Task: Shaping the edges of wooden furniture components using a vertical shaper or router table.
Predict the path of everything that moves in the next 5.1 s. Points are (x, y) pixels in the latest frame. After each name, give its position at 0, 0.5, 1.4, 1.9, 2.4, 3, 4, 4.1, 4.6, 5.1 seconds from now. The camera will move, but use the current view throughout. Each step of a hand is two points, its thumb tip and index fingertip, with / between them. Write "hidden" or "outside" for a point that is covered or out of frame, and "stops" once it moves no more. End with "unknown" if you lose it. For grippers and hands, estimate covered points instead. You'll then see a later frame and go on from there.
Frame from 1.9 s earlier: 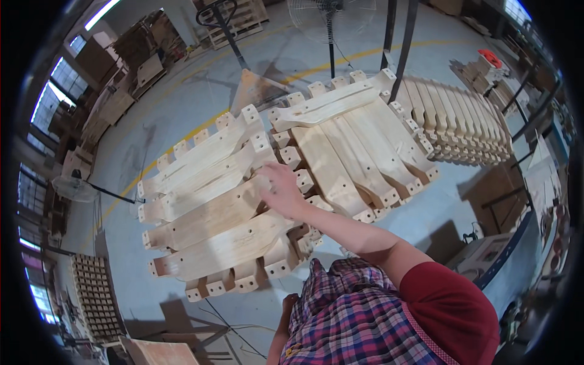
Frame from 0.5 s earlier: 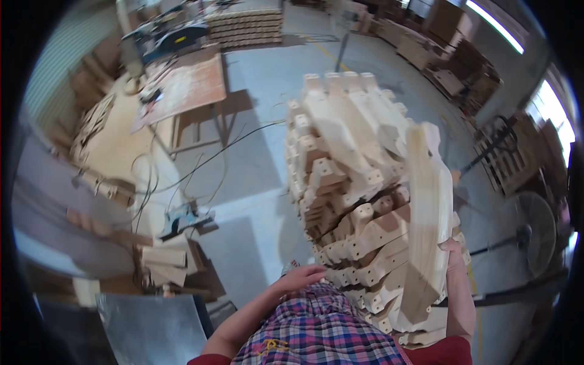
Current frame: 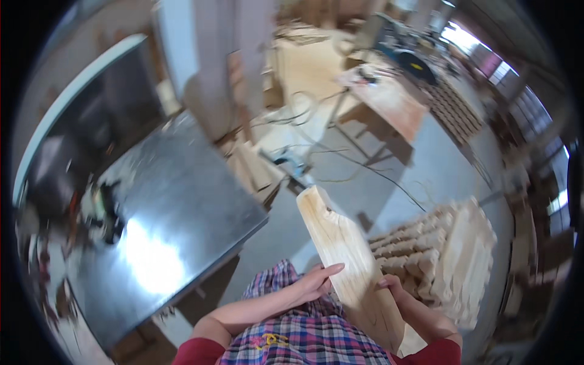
pale contoured wooden rail: (351, 269) (265, 233) (160, 206) (156, 204) (157, 206) (149, 198) (132, 252) (130, 257) (101, 272) (94, 284)
left hand: (342, 268)/(349, 265) (256, 229)/(261, 227) (152, 202)/(160, 203) (150, 203)/(157, 206) (157, 207)/(163, 211) (149, 201)/(165, 208) (129, 275)/(140, 270) (125, 282)/(133, 278) (105, 300)/(109, 295) (100, 313)/(105, 309)
right hand: (381, 284)/(363, 285) (322, 245)/(308, 222) (224, 217)/(210, 187) (219, 213)/(203, 185) (222, 195)/(199, 173) (202, 164)/(177, 154) (166, 246)/(167, 240) (156, 248)/(163, 251) (117, 257)/(127, 267) (106, 270)/(115, 278)

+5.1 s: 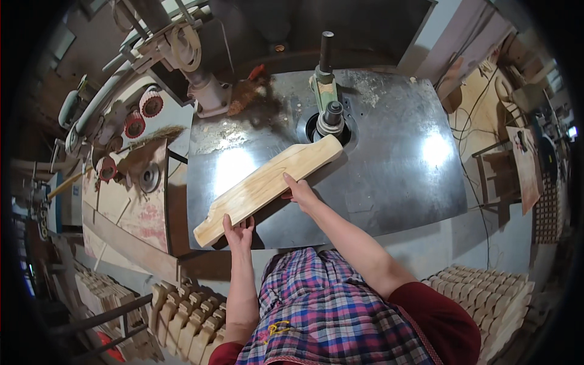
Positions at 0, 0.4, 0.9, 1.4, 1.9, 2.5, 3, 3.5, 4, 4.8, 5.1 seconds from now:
pale contoured wooden rail: (267, 183) (255, 181) (248, 172) (259, 177) (273, 210) (381, 174) (386, 158) (362, 154) (295, 168) (263, 187) (256, 181)
left hand: (226, 214)/(231, 211) (216, 211)/(223, 208) (216, 206)/(223, 203) (234, 215)/(243, 210) (260, 218)/(257, 213) (374, 179)/(375, 182) (381, 162)/(382, 168) (342, 160)/(347, 164) (274, 185)/(281, 185) (241, 205)/(249, 201) (237, 200)/(245, 197)
right hand: (289, 173)/(286, 185) (273, 164)/(273, 176) (266, 156)/(267, 168) (250, 193)/(251, 199) (276, 206)/(274, 211) (427, 189)/(420, 159) (422, 181)/(417, 149) (397, 175)/(400, 158) (340, 156)/(334, 173) (301, 168)/(298, 185) (294, 159)/(293, 177)

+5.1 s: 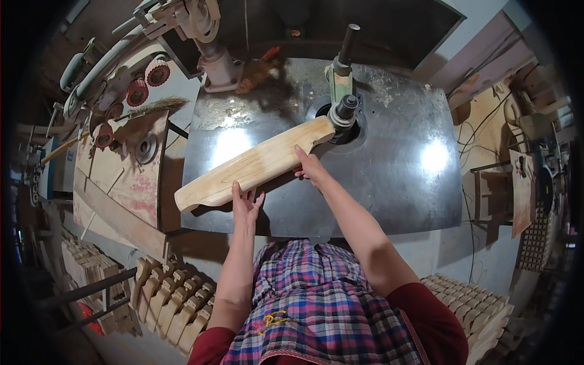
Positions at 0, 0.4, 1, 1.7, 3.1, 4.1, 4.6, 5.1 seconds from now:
pale contoured wooden rail: (255, 165) (229, 200) (227, 359) outside outside outside outside outside
left hand: (234, 183)/(242, 180) (239, 194)/(242, 188) (237, 301)/(235, 290) (240, 355)/(239, 346) outside outside (303, 360)/(307, 355) (305, 357)/(313, 350)
right hand: (298, 148)/(294, 165) (294, 154)/(290, 172) (255, 283)/(244, 272) (246, 325)/(223, 337) outside outside outside outside/(284, 363)

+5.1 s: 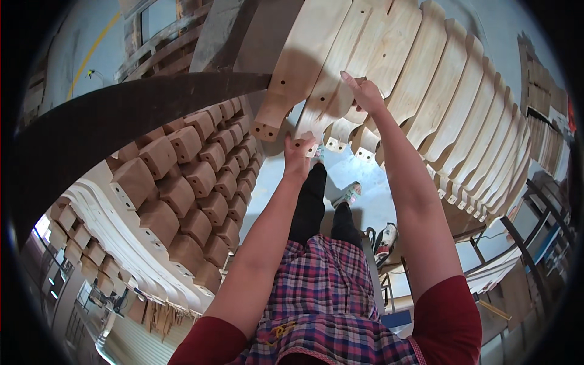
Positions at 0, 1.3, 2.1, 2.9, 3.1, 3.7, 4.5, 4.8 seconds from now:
pale contoured wooden rail: (339, 68) (349, 88) stops
contoured wooden rail with a dark knot: (135, 235) (135, 235) (173, 264) (209, 299) (222, 299) (260, 318) (275, 334) (279, 337)
left hand: (311, 141)/(292, 129) (227, 285)/(215, 267) (201, 334)/(196, 317) (233, 351)/(229, 333) (237, 346)/(232, 330) (269, 345)/(267, 335) (282, 347)/(280, 340) (284, 346)/(282, 339)
right hand: (343, 76)/(353, 98) (288, 240)/(288, 235) (168, 270)/(149, 278) (204, 317)/(181, 302) (220, 328)/(205, 312) (256, 343)/(247, 337) (246, 330)/(252, 338) (249, 331)/(255, 339)

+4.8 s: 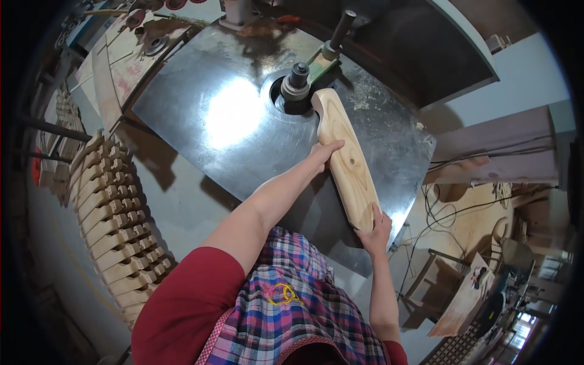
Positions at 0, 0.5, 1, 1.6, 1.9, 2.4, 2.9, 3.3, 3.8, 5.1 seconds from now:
contoured wooden rail with a dark knot: (349, 160) (348, 157) (342, 161) (350, 151) (342, 148) (329, 136) (283, 138) (240, 112) (215, 102) (214, 94)
left hand: (345, 150)/(343, 158) (342, 146)/(342, 155) (339, 157)/(339, 167) (348, 154)/(346, 166) (343, 152)/(344, 164) (316, 136)/(319, 148) (257, 135)/(264, 144) (195, 107)/(201, 110) (168, 100)/(175, 103) (170, 110)/(177, 114)
right hand: (359, 228)/(374, 205) (367, 227)/(377, 201) (376, 229)/(379, 201) (400, 200)/(395, 175) (399, 190)/(393, 167) (383, 179)/(373, 157) (307, 168)/(304, 172) (260, 118)/(247, 129) (224, 102)/(219, 113) (230, 89)/(226, 103)

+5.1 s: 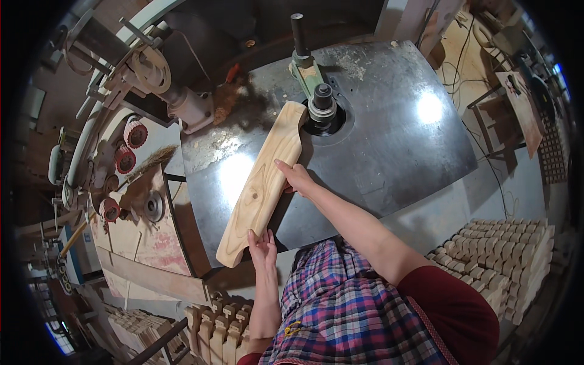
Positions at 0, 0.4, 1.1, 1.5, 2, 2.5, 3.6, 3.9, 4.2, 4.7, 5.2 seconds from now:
contoured wooden rail with a dark knot: (262, 182) (277, 188) (344, 181) (397, 147) (390, 129) (379, 129) (335, 177) (302, 174) (289, 175) (274, 184) (256, 181)
left hand: (249, 232)/(255, 228) (276, 237)/(283, 229) (332, 181)/(334, 182) (388, 148)/(387, 149) (378, 132)/(379, 134) (365, 135)/(368, 137) (317, 196)/(323, 191) (271, 209)/(276, 205) (259, 208)/(264, 205) (242, 218)/(249, 215) (228, 217)/(235, 212)
right hand: (277, 164)/(281, 177) (277, 205)/(276, 203) (350, 174)/(347, 177) (428, 145)/(415, 127) (438, 145)/(425, 118) (430, 144)/(416, 118) (369, 167)/(368, 183) (329, 154)/(328, 171) (314, 152)/(312, 168) (295, 165)/(293, 180) (275, 162)/(276, 177)

